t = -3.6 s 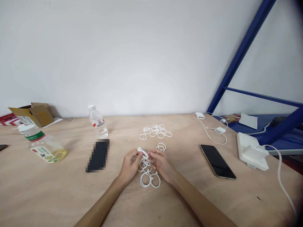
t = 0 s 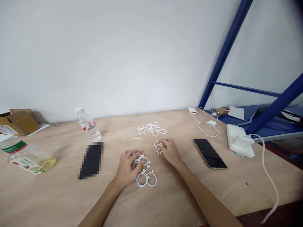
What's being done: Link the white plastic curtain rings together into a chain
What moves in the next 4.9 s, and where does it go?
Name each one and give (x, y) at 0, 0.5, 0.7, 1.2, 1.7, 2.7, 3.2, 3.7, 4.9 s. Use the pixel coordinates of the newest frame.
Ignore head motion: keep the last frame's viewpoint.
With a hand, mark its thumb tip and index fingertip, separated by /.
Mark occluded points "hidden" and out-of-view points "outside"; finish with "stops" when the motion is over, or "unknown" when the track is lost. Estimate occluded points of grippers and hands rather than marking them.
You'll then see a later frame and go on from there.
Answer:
white plastic curtain ring: (158, 148) (154, 149) (157, 147) (157, 147) (157, 147) (139, 155) (139, 154) (139, 155) (138, 157)
white plastic curtain ring: (158, 145) (158, 148) (162, 144) (162, 136) (162, 141) (162, 141) (162, 141) (162, 141) (147, 148)
left hand: (142, 161)/(144, 152) (143, 161)/(145, 153) (143, 161)/(145, 154) (142, 161)/(144, 154) (142, 161)/(144, 154) (141, 159)/(142, 152) (139, 155)/(141, 153) (142, 156)/(144, 156) (141, 158)/(141, 150)
right hand: (165, 146)/(158, 142) (160, 146)/(156, 147) (161, 141)/(159, 138) (164, 137)/(165, 132) (160, 144)/(159, 143) (145, 154)/(142, 153) (147, 150)/(143, 152) (144, 152)/(143, 155) (149, 149)/(149, 151)

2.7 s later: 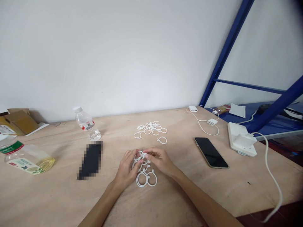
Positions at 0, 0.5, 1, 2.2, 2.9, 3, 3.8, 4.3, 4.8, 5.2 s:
white plastic curtain ring: (162, 140) (162, 140) (162, 140) (147, 148) (142, 153) (141, 153) (140, 151) (140, 153) (142, 155) (139, 154)
left hand: (141, 159)/(142, 152) (139, 155)/(141, 152) (142, 156)/(144, 156) (140, 157)/(141, 149) (137, 152)/(140, 152) (138, 153)/(140, 149) (139, 154)/(145, 155) (141, 156)/(146, 156) (143, 158)/(149, 158) (140, 156)/(144, 156)
right hand: (145, 154)/(142, 152) (147, 150)/(143, 152) (143, 152)/(143, 155) (149, 149)/(149, 151) (144, 152)/(143, 153) (144, 153)/(142, 153) (148, 147)/(144, 148) (149, 146)/(144, 148) (146, 149)/(146, 156) (147, 142)/(144, 141)

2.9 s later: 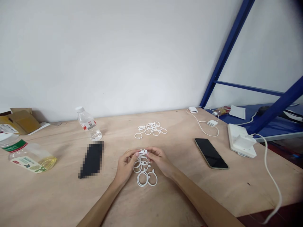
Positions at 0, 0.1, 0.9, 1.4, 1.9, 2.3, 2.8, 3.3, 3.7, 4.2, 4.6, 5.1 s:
white plastic curtain ring: (138, 136) (138, 136) (138, 136) (138, 136) (138, 136) (138, 136) (136, 136) (139, 144) (140, 144) (142, 143) (139, 151) (136, 152)
left hand: (138, 152)/(141, 152) (139, 153)/(140, 149) (140, 154)/(145, 155) (142, 156)/(146, 156) (144, 157)/(149, 158) (141, 155)/(144, 156) (142, 156)/(144, 156) (144, 163)/(144, 152) (142, 161)/(143, 148) (133, 151)/(132, 142) (135, 156)/(138, 152) (133, 153)/(134, 148)
right hand: (145, 152)/(144, 153) (145, 153)/(142, 153) (148, 147)/(144, 148) (149, 146)/(145, 149) (147, 149)/(147, 156) (147, 142)/(145, 142) (141, 137)/(140, 137) (148, 145)/(146, 148) (143, 145)/(143, 145) (146, 142)/(146, 146) (143, 148)/(144, 154) (139, 160)/(136, 149)

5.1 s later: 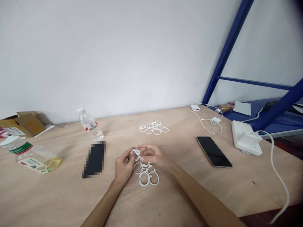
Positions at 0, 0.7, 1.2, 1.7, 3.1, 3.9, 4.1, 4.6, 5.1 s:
white plastic curtain ring: (157, 132) (157, 132) (157, 132) (157, 132) (138, 150) (139, 153) stops
left hand: (134, 153)/(135, 147) (140, 155)/(140, 149) (142, 156)/(145, 152) (142, 155)/(143, 152) (140, 155)/(136, 146) (140, 156)/(142, 153) (141, 155)/(144, 152) (140, 156)/(144, 153) (142, 157)/(145, 157)
right hand: (140, 159)/(137, 149) (141, 150)/(140, 148) (143, 145)/(141, 149) (147, 141)/(145, 146) (142, 151)/(141, 152) (143, 149)/(141, 152) (144, 149)/(141, 150) (145, 148)/(142, 151) (144, 149)/(143, 154)

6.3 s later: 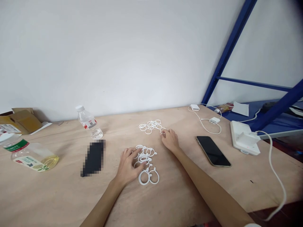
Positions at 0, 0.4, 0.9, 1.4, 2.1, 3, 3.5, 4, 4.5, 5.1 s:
white plastic curtain ring: (164, 131) (149, 141) (142, 151) (143, 152) (141, 154) hidden hidden hidden hidden hidden
white plastic curtain ring: (148, 131) (148, 131) (148, 131) (148, 131) (148, 131) (139, 141) (139, 148) (141, 150) (142, 153) hidden
left hand: (144, 161)/(144, 149) (139, 154)/(140, 147) (141, 156)/(145, 149) (140, 154)/(145, 151) (141, 155)/(145, 152) (136, 150)/(142, 148) (139, 152)/(143, 147) (142, 153)/(146, 155) (145, 156)/(148, 151) (143, 163)/(146, 150)
right hand: (162, 133)/(161, 133) (155, 139)/(151, 139) (146, 148)/(141, 148) (146, 146)/(142, 150) (144, 149)/(147, 155) (144, 147)/(142, 146) (139, 157)/(134, 158) (147, 144)/(142, 144) (143, 147)/(142, 153) (150, 136)/(146, 130)

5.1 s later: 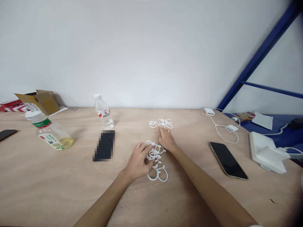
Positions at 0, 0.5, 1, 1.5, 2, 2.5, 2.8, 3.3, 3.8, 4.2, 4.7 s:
white plastic curtain ring: (160, 127) (156, 135) (150, 146) (152, 148) (149, 150) (149, 150) (149, 150) hidden hidden hidden hidden
white plastic curtain ring: (153, 124) (153, 124) (153, 124) (153, 124) (153, 124) (153, 124) (153, 124) (153, 124) (156, 133) (150, 138) (150, 149)
white plastic curtain ring: hidden hidden (156, 125) (156, 125) (156, 125) (156, 125) (156, 125) (154, 125) (155, 131) (159, 132) (159, 132)
left hand: (154, 159)/(157, 147) (155, 155)/(154, 143) (153, 151)/(151, 141) (152, 154)/(154, 142) (148, 147)/(151, 151) (149, 148)/(150, 155) (150, 149)/(151, 156) (150, 154)/(152, 148) (150, 148)/(152, 143) (148, 146)/(149, 143) (150, 151)/(151, 146)
right hand: (160, 134)/(157, 128) (159, 136)/(160, 127) (154, 147)/(154, 140) (156, 143)/(156, 148) (154, 144)/(152, 147) (153, 145)/(152, 155) (154, 146)/(155, 157) (153, 131)/(152, 127) (158, 134)/(158, 137) (155, 140)/(154, 143) (156, 146)/(151, 150)

